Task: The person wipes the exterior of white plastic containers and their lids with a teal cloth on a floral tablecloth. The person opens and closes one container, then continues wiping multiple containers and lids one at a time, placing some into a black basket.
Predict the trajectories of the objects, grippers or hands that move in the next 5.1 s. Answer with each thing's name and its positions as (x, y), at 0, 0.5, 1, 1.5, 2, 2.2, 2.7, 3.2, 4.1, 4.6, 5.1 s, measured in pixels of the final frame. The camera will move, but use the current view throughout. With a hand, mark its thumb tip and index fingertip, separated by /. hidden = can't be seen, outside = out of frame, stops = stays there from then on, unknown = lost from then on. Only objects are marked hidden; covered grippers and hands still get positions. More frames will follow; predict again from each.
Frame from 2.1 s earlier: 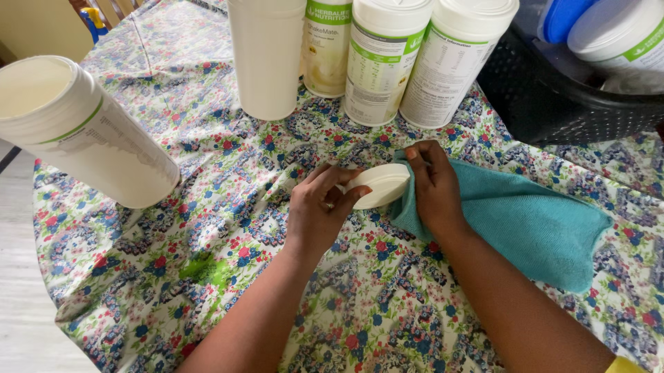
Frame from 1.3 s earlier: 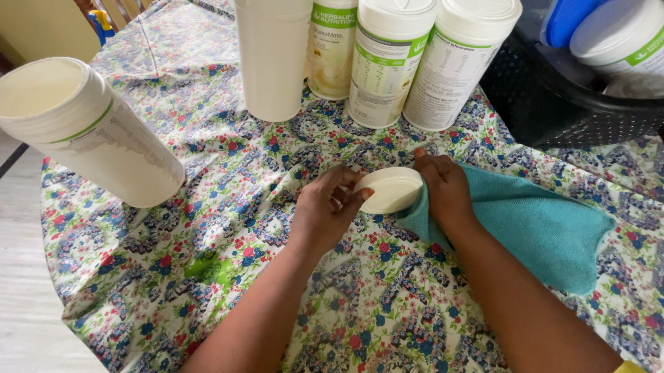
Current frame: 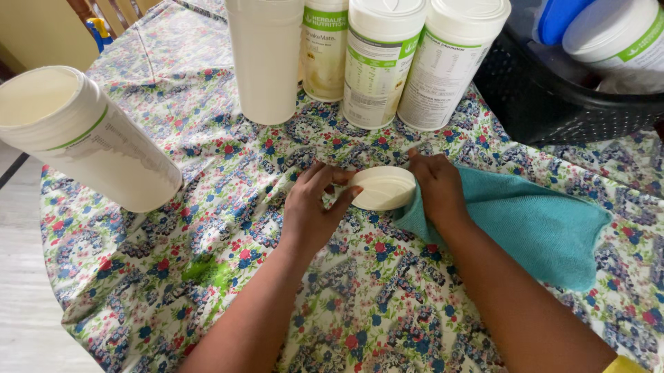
white round plastic lid: (382, 188) (382, 190) (384, 195) (368, 183) (335, 151) (334, 160) (329, 174) (315, 132) stops
teal cloth: (510, 220) (509, 220) (508, 220) (510, 222) (509, 221) (509, 222) (509, 222) (509, 221) (519, 226) (518, 239) (530, 245)
left hand: (360, 189)/(352, 175) (366, 193)/(357, 178) (375, 201)/(376, 181) (337, 174)/(337, 163) (318, 165)/(307, 143) (343, 173)/(336, 175) (372, 202)/(354, 207) (358, 202)/(352, 183) (345, 184)/(319, 157) (261, 182)/(229, 147) (124, 151)/outside
right hand: (410, 155)/(407, 170) (411, 153)/(413, 175) (411, 159)/(415, 178) (400, 181)/(404, 182) (395, 169)/(399, 177) (395, 169)/(398, 175) (393, 170)/(398, 178) (394, 170)/(398, 178) (397, 165)/(405, 166) (388, 248)/(388, 218) (414, 248)/(400, 228)

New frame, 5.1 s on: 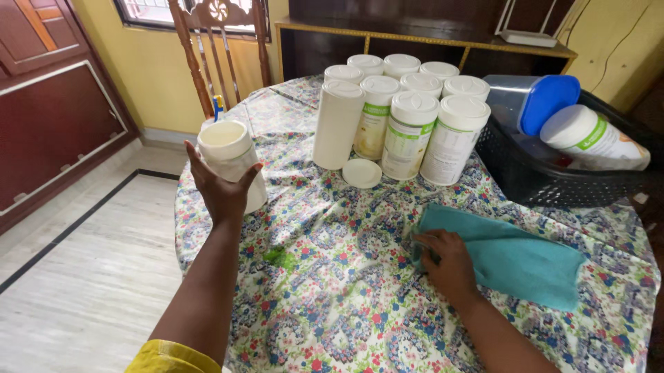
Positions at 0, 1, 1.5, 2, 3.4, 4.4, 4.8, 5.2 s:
teal cloth: (503, 254) (536, 229) (522, 268) (490, 281) (501, 287) (506, 280) (510, 282) (500, 283)
white plastic container with faded label: (234, 168) (423, 229) (414, 245) (410, 235) (408, 231) (405, 232) (409, 235) (410, 228)
left hand: (262, 167)/(182, 144) (407, 253)/(349, 201) (392, 275)/(372, 222) (389, 279)/(368, 224) (389, 267)/(365, 219) (388, 274)/(364, 220) (388, 279)/(373, 224) (383, 272)/(375, 227)
right hand: (425, 254)/(415, 238) (529, 214)/(533, 196) (438, 242)/(439, 228) (395, 258)/(389, 237) (406, 238)/(395, 216) (421, 226)/(414, 203) (442, 215)/(437, 196) (400, 246)/(388, 224)

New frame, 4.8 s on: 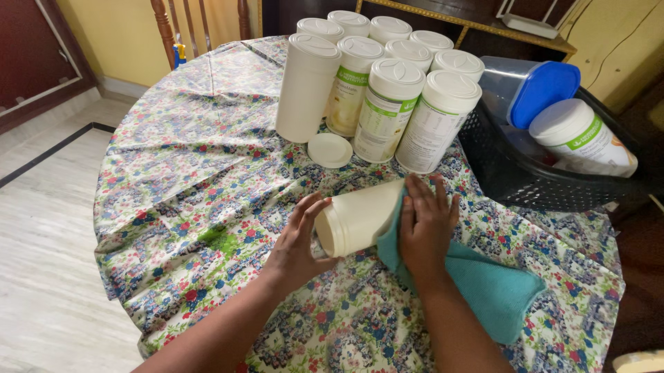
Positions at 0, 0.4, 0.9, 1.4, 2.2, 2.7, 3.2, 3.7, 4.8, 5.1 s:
teal cloth: (469, 278) (457, 279) (468, 273) (456, 277) (454, 274) (447, 270) (452, 267) (457, 265) (442, 262) (446, 262)
white plastic container with faded label: (371, 216) (374, 208) (371, 211) (374, 207) (368, 198) (363, 197) (370, 191) (370, 195) (363, 190) (365, 189)
left hand: (339, 262)/(327, 199) (335, 254)/(330, 203) (346, 256)/(315, 190) (340, 261)/(327, 200) (341, 248)/(306, 186) (335, 246)/(308, 188) (336, 242)/(314, 187) (336, 244)/(316, 189) (327, 244)/(304, 183) (333, 241)/(306, 185)
right hand: (407, 197)/(405, 176) (354, 228)/(343, 202) (409, 196)/(408, 177) (364, 217)/(353, 194) (370, 209)/(366, 184) (364, 190)/(358, 169) (341, 212)/(333, 187) (352, 205)/(344, 181) (333, 216)/(323, 191) (337, 216)/(326, 192)

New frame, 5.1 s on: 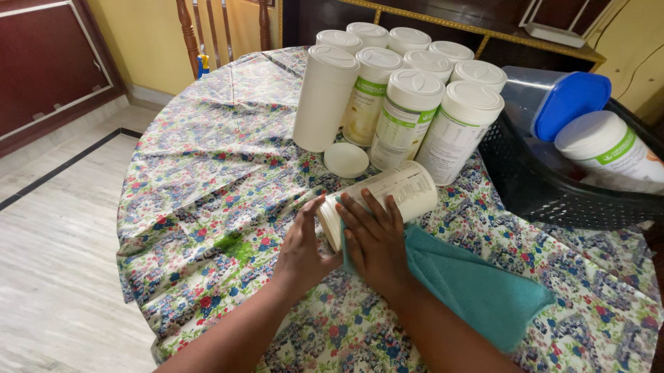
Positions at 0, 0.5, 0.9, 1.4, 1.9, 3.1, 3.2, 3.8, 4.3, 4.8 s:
teal cloth: (463, 283) (469, 274) (471, 270) (462, 278) (471, 272) (467, 273) (468, 272) (460, 276) (468, 272) (469, 273)
right hand: (350, 230)/(339, 206) (373, 212)/(368, 183) (410, 192)/(409, 169) (367, 216)/(360, 190) (421, 194)/(419, 173) (409, 192)/(406, 171) (418, 192)/(415, 170) (363, 220)/(353, 197) (409, 197)/(408, 172) (420, 193)/(421, 169)

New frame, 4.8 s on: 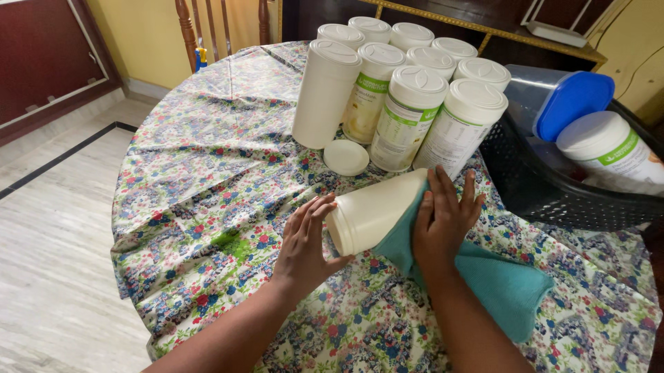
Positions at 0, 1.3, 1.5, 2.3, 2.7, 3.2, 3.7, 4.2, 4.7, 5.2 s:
white round plastic lid: (345, 157) (345, 157) (345, 157) (345, 157) (345, 157) (345, 157) (350, 144) (315, 106) (366, 167) (376, 175)
white plastic container with faded label: (382, 210) (390, 213) (387, 215) (394, 218) (359, 203) (362, 208) (361, 208) (357, 210) (355, 216) (355, 220)
left hand: (350, 258)/(332, 204) (353, 259)/(342, 206) (352, 259)/(346, 208) (353, 261)/(353, 213) (356, 230)/(326, 149) (315, 127)/(331, 118) (337, 181)/(343, 162) (280, 77)/(295, 73) (369, 145)/(362, 129) (396, 211)/(386, 146)
right hand: (427, 192)/(428, 168) (395, 202)/(388, 181) (423, 195)/(419, 176) (451, 196)/(443, 182) (417, 215)/(423, 179) (357, 250)/(390, 185) (358, 249)/(387, 183) (354, 252)/(386, 182) (351, 255)/(382, 185) (352, 252)/(378, 193)

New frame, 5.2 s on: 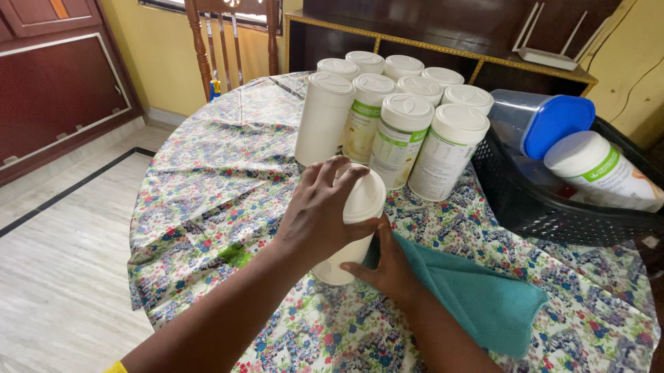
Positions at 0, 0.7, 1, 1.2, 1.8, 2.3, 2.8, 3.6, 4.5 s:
left hand: (376, 225)/(364, 167) (381, 226)/(364, 172) (390, 221)/(362, 169) (390, 221)/(365, 167) (382, 221)/(369, 172) (386, 214)/(363, 169) (322, 192)/(310, 139) (352, 214)/(323, 138) (363, 232)/(347, 148)

